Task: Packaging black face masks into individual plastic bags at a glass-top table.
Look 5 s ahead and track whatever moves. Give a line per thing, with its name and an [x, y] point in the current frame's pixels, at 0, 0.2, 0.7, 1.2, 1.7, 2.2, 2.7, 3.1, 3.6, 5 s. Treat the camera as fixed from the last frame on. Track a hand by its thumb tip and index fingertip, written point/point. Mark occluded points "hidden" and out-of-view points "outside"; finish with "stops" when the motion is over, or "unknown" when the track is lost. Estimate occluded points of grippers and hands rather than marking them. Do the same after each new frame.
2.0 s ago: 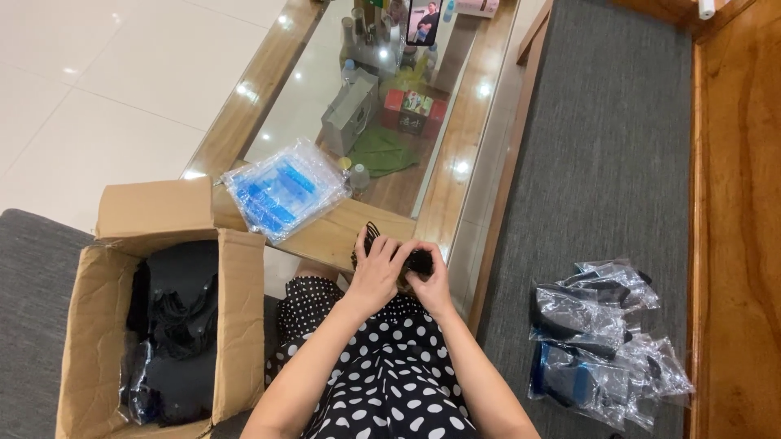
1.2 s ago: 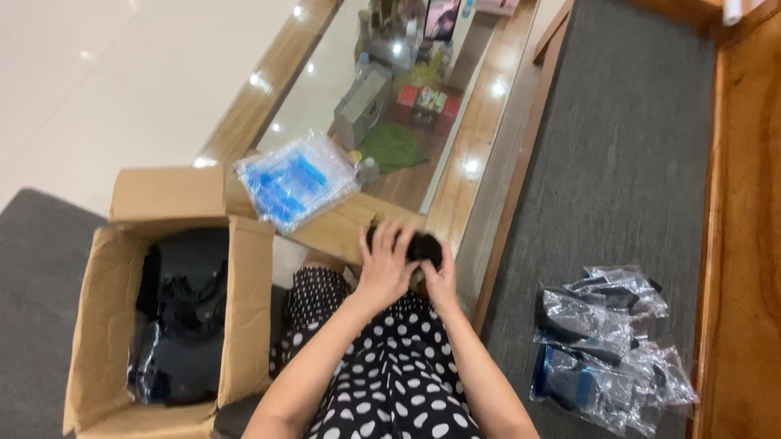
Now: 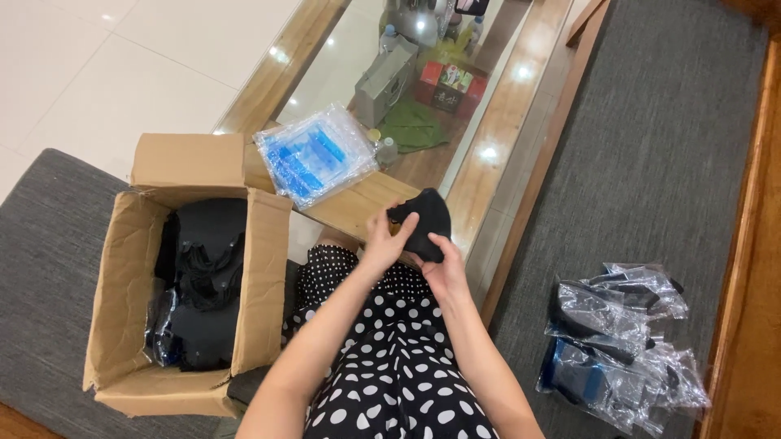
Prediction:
stack of black face masks: [425, 223] [435, 226] [430, 229] [479, 221] [441, 228] [442, 229] [446, 228] [444, 230] [452, 234] [434, 234]
clear plastic bag with blue print: hidden [310, 156] [307, 154] [396, 206] [388, 205] [391, 202] [400, 195] [404, 196] [391, 195] [402, 195]
left hand: [414, 210]/[398, 204] [352, 182]/[347, 166] [323, 183]/[323, 181] [374, 235]/[370, 232] [406, 225]/[402, 223] [402, 221]/[401, 219] [410, 221]/[411, 222] [422, 227]/[421, 227] [407, 220]/[404, 220] [405, 222]/[412, 208]
right hand: [428, 234]/[431, 225] [442, 235]/[443, 232] [436, 237]/[439, 231] [486, 229]/[487, 224] [444, 234]/[456, 224] [447, 236]/[450, 232] [450, 235]/[455, 229] [450, 237]/[455, 228] [457, 242]/[462, 233] [436, 243]/[441, 238]

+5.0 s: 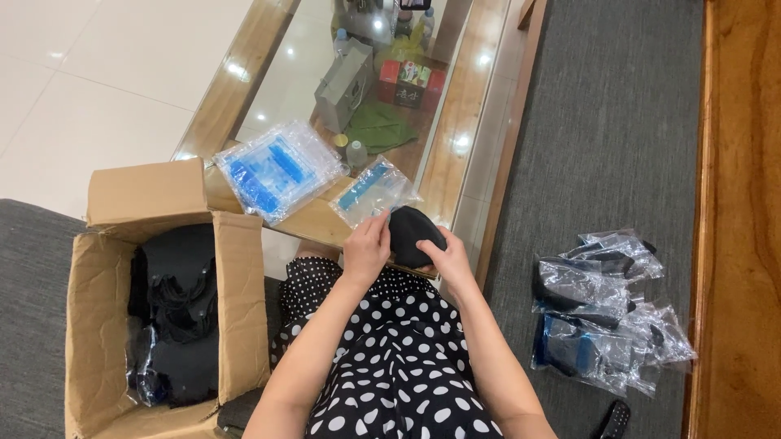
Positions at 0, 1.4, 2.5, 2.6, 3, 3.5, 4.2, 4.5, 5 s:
stack of black face masks: [414, 234] [415, 236] [407, 244] [404, 241] [398, 234] [395, 264] [388, 250] [417, 230] [472, 231]
clear plastic bag with blue print: [377, 199] [392, 211] [388, 228] [388, 229] [395, 231] [395, 264] [392, 247] [413, 230] [476, 231]
left hand: [383, 225]/[389, 210] [409, 239]/[413, 233] [399, 249]/[393, 233] [396, 250]/[392, 237] [409, 256]/[408, 247] [383, 264]/[379, 241] [375, 248]/[375, 234] [371, 270]/[376, 249] [362, 280]/[365, 265]
right hand: [417, 243]/[421, 237] [420, 237]/[423, 234] [427, 230]/[421, 236] [421, 227]/[422, 231] [407, 241]/[410, 233] [401, 273]/[401, 240] [388, 262]/[404, 233] [405, 252]/[429, 220] [488, 239]/[504, 232]

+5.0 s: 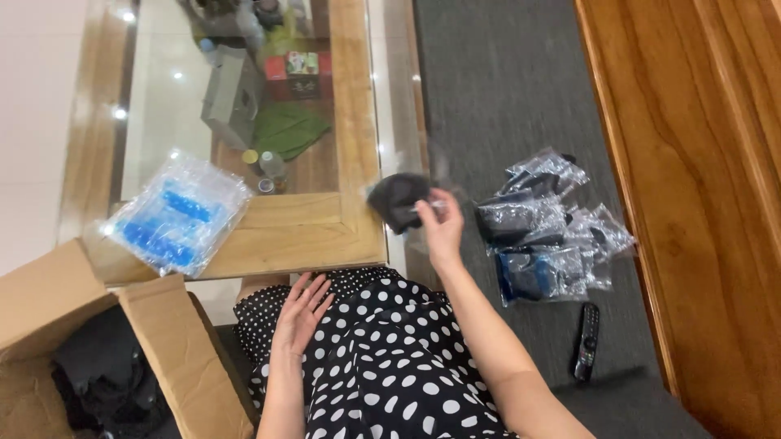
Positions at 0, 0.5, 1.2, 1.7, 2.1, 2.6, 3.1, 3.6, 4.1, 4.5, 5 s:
stack of black face masks: [400, 200] [499, 241] [504, 250] [511, 260] stops
clear plastic bag with blue print: [403, 200] [502, 241] [512, 250] [518, 259] stops
stack of black face masks: [98, 344] [98, 344] [98, 344] [98, 344] [98, 344] [98, 344] [98, 344] [109, 337] [92, 342] [31, 367] [252, 261]
left hand: [309, 290]/[309, 272] [311, 285]/[311, 269] [306, 289]/[308, 270] [304, 289]/[308, 270] [301, 291]/[304, 271] [284, 319]/[285, 297] [37, 416]/[10, 416] [90, 338]/[61, 355] [86, 342]/[27, 356] [18, 388]/outside [246, 283]/[234, 255]
right hand: [415, 204]/[429, 191] [511, 248]/[529, 240] [530, 254]/[560, 247] [485, 261]/[482, 233] [492, 261]/[495, 232] [374, 233]/[370, 214] [322, 240]/[319, 217] [321, 245]/[317, 223] [321, 246]/[316, 224] [322, 247]/[319, 221] [299, 268]/[303, 205]

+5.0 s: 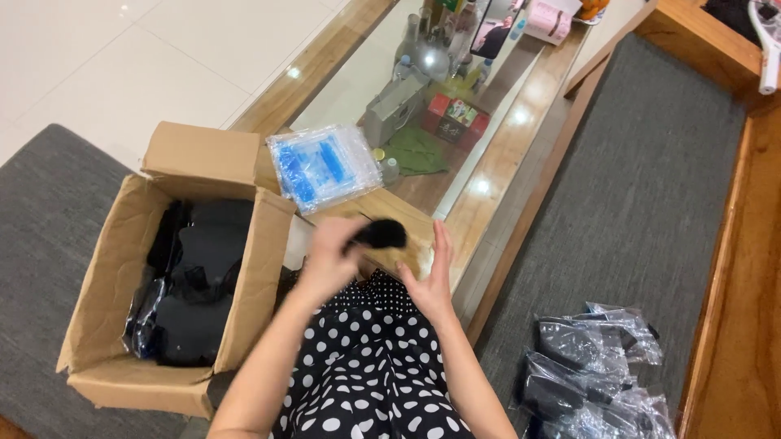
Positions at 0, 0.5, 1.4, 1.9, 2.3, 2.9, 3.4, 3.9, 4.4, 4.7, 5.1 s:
stack of black face masks: [377, 235] [416, 253] [410, 255] [405, 245] [389, 250] [388, 248] [393, 244] [390, 243] [393, 247] [389, 247] [368, 248]
left hand: [361, 248]/[370, 222] [410, 262]/[419, 243] [398, 264]/[412, 233] [413, 280]/[405, 266] [403, 261]/[384, 247] [402, 258]/[382, 245] [410, 254]/[384, 242] [408, 255]/[386, 240] [410, 259]/[386, 241] [406, 263]/[386, 248] [381, 256]/[367, 248]
right hand: [398, 264]/[436, 219] [412, 270]/[422, 254] [419, 271]/[421, 255] [423, 256]/[435, 240] [407, 264]/[428, 238] [412, 261]/[415, 260] [416, 256]/[429, 236] [415, 256]/[427, 233] [412, 259]/[421, 244] [420, 257]/[423, 255] [453, 245]/[457, 247]

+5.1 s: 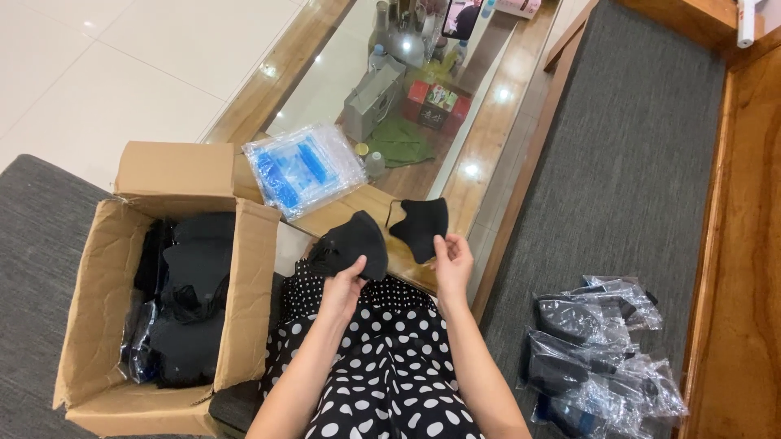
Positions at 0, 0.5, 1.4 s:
left hand: [366, 255]/[352, 248] [365, 258]/[352, 250] [374, 258]/[375, 248]
right hand: [437, 237]/[442, 238] [440, 242]/[457, 231] [421, 237]/[419, 227]

